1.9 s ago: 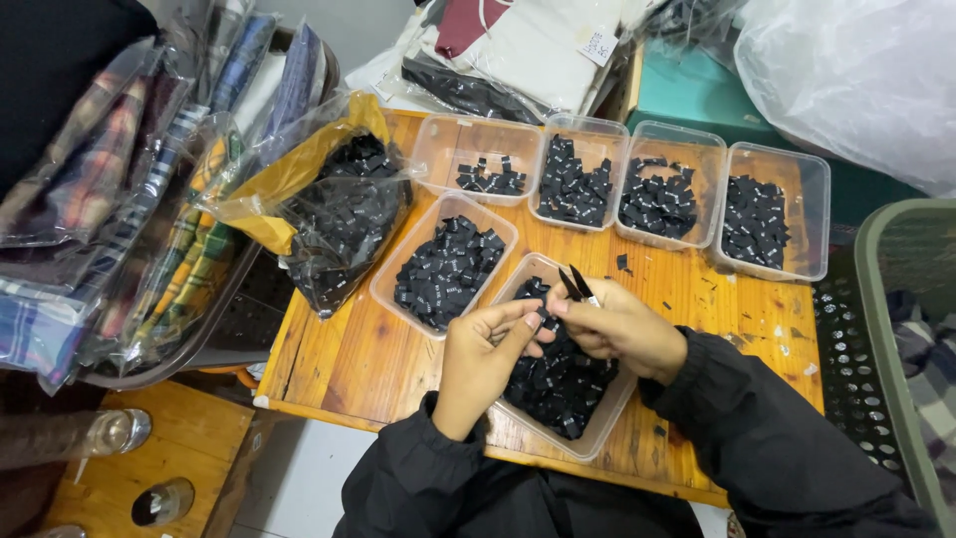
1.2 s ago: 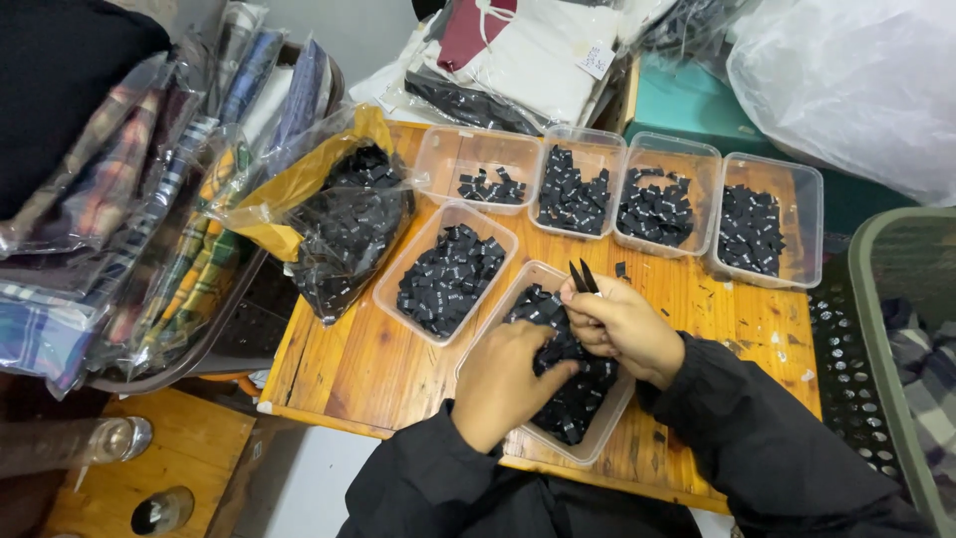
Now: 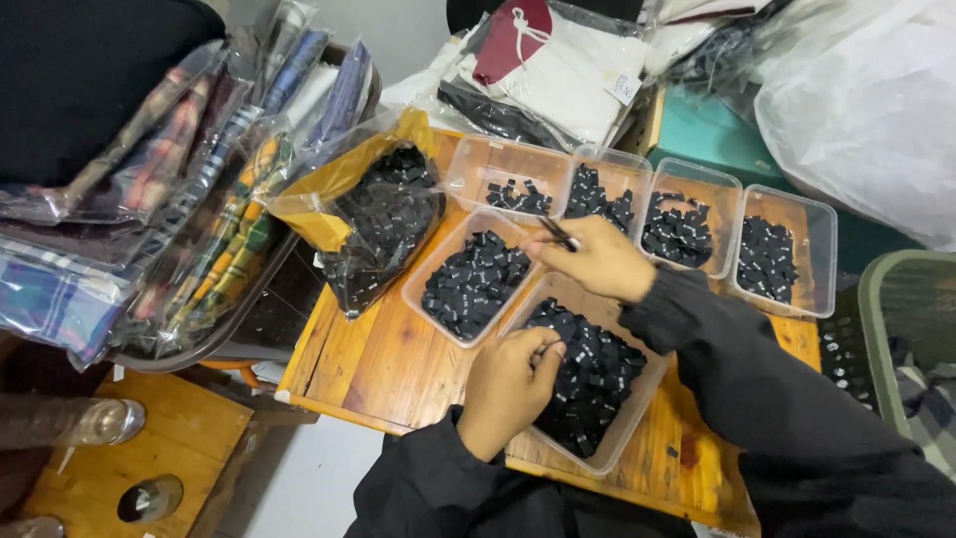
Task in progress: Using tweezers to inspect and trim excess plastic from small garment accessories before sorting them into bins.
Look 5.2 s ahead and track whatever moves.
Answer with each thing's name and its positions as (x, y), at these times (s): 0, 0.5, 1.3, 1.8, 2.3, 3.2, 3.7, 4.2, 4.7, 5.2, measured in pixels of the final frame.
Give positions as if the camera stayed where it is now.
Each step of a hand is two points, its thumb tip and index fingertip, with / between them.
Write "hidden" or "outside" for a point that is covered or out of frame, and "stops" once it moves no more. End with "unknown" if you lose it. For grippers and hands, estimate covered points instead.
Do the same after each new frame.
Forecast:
black thread snips: (562, 236) (618, 333) (629, 322) (624, 333) (623, 328) (603, 343) (601, 344) (601, 344) (612, 337) (624, 327)
small black size label: (539, 356) (569, 345) (574, 331) (580, 347) (587, 342) (585, 338) (585, 340) (586, 340) (596, 340) (599, 349)
left hand: (557, 347)/(561, 353) (568, 344)/(577, 341) (553, 337)/(567, 314) (570, 348)/(574, 316) (593, 353)/(593, 339) (585, 341)/(590, 340) (590, 342)/(594, 342) (593, 345)/(597, 345) (590, 340)/(594, 329) (599, 354)/(598, 335)
right hand: (532, 251)/(524, 253) (579, 354)/(579, 350) (600, 324)/(588, 326) (589, 350)/(583, 337) (591, 339)/(581, 338) (596, 320)/(588, 372) (593, 325)/(599, 375) (591, 325)/(607, 374) (601, 317)/(619, 364) (596, 335)/(608, 353)

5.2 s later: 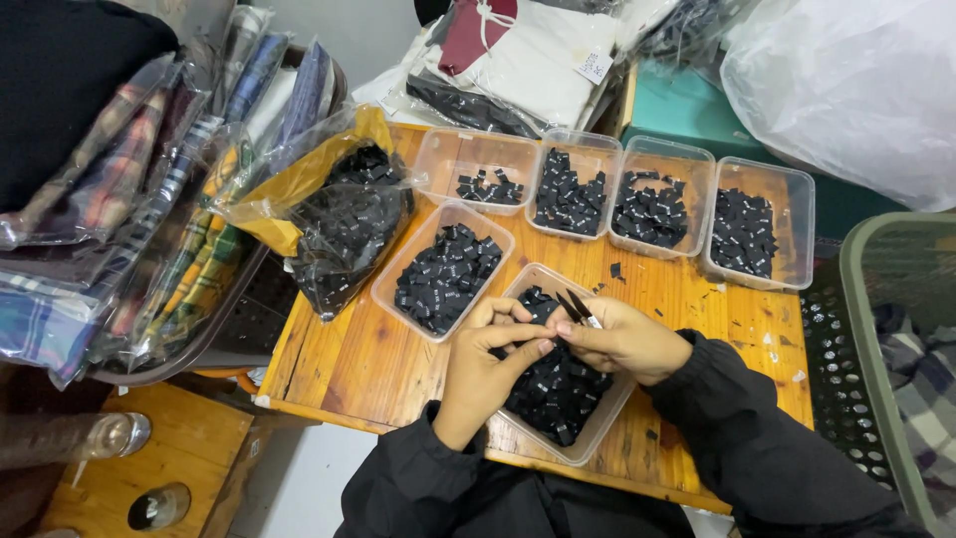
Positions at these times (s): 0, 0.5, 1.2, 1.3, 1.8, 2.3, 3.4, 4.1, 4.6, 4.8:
black thread snips: (581, 314) (589, 310) (585, 321) (579, 329) (567, 333) (566, 332) (575, 300) (599, 297) (707, 223) (706, 220)
small black size label: (556, 338) (551, 331) (545, 327) (543, 321) (547, 325) (548, 326) (545, 321) (570, 312) (668, 228) (669, 227)
left hand: (554, 343)/(553, 324) (559, 341)/(553, 330) (543, 328)/(547, 320) (541, 326)/(543, 318) (548, 327)/(548, 319) (548, 329)/(549, 322) (538, 323)/(554, 325) (561, 373)/(542, 352) (547, 352)/(551, 351) (544, 346)/(549, 353)
right hand: (553, 323)/(567, 341) (552, 330)/(549, 327) (583, 283)/(558, 332) (573, 294)/(557, 346) (556, 311)/(565, 358) (555, 309)/(574, 353) (572, 293)/(552, 317) (569, 304)/(575, 313) (671, 215)/(670, 219) (674, 213)/(673, 223)

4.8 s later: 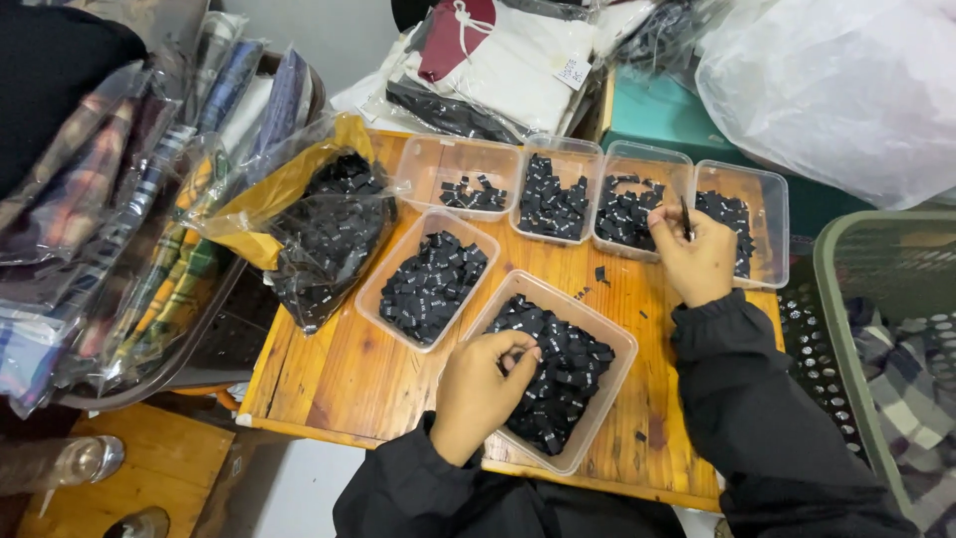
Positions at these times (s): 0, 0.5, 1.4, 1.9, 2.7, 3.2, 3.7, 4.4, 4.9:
black thread snips: (687, 223) (628, 281) (587, 310) (575, 333) (571, 324) (584, 308) (566, 347) stops
small black size label: (526, 351) (528, 338) (530, 337) (531, 347) (519, 334) (534, 335) (534, 318) stops
left hand: (533, 353)/(538, 360) (531, 341)/(539, 334) (526, 337)/(539, 331) (526, 339)/(540, 334) (499, 328)/(524, 337) (531, 337)/(532, 331) (530, 320)/(532, 308) (539, 319)/(540, 310) (538, 323)/(539, 314)
right hand: (656, 216)/(655, 226) (586, 282)/(581, 277) (554, 321)/(550, 317) (542, 360)/(540, 351) (545, 334)/(540, 348) (584, 295)/(557, 320) (564, 321)/(538, 355) (558, 317)/(548, 357) (557, 317)/(554, 358)

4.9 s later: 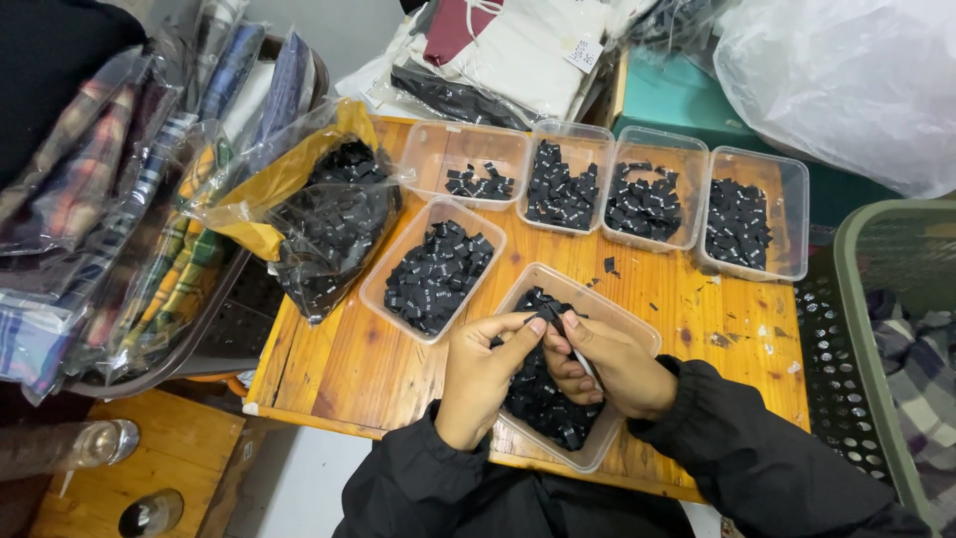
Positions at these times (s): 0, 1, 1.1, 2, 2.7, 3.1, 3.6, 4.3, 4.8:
black thread snips: (571, 344) (572, 346) (572, 346) (573, 346) (572, 348) (583, 328) (594, 308) stops
left hand: (544, 316)/(545, 306) (544, 318)/(545, 312) (544, 317)/(545, 312) (546, 318)/(547, 311) (543, 319)/(547, 314) (543, 321)/(544, 316) (552, 333)/(547, 326) (547, 320)/(553, 309) (544, 320)/(547, 312)
right hand: (564, 309)/(560, 352) (565, 310)/(563, 352) (565, 310)/(564, 352) (565, 310)/(563, 352) (562, 310)/(563, 353) (585, 294)/(571, 337) (561, 322)/(558, 320) (561, 319)/(563, 322) (576, 315)/(555, 326)

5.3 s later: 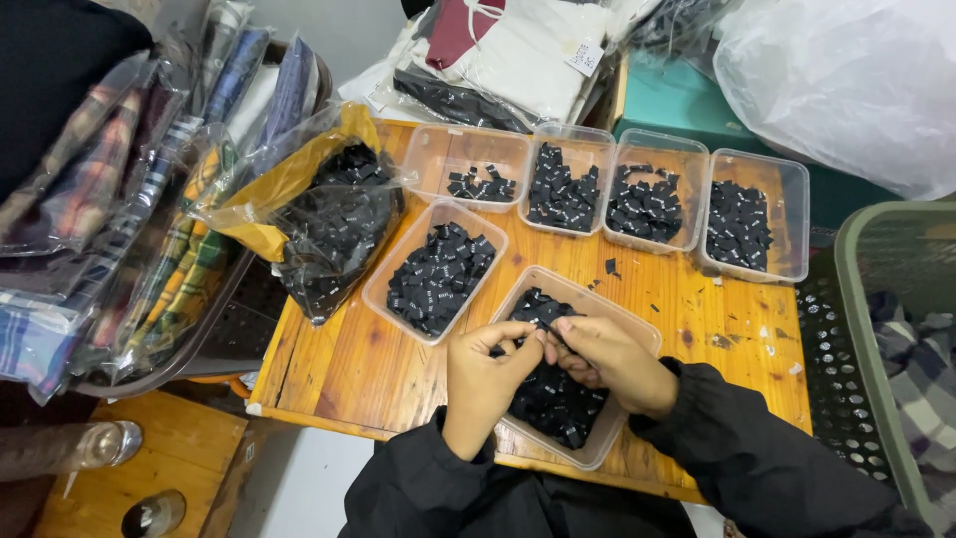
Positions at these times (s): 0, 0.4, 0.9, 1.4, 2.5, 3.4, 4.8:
black thread snips: (566, 342) (562, 341) (562, 342) (562, 343) (589, 317) (525, 255) (623, 307)
small black size label: (542, 330) (544, 335) (547, 337) (547, 338) (548, 335) (505, 280) hidden
left hand: (551, 331)/(547, 324) (548, 333)/(546, 328) (548, 340)/(546, 334) (547, 342)/(546, 339) (546, 332)/(553, 326) (453, 306)/(543, 304) (546, 343)/(556, 316)
right hand: (560, 317)/(542, 351) (552, 320)/(555, 364) (552, 322)/(568, 365) (550, 322)/(571, 365) (549, 336)/(549, 327) (505, 265)/(504, 258) (599, 307)/(581, 307)

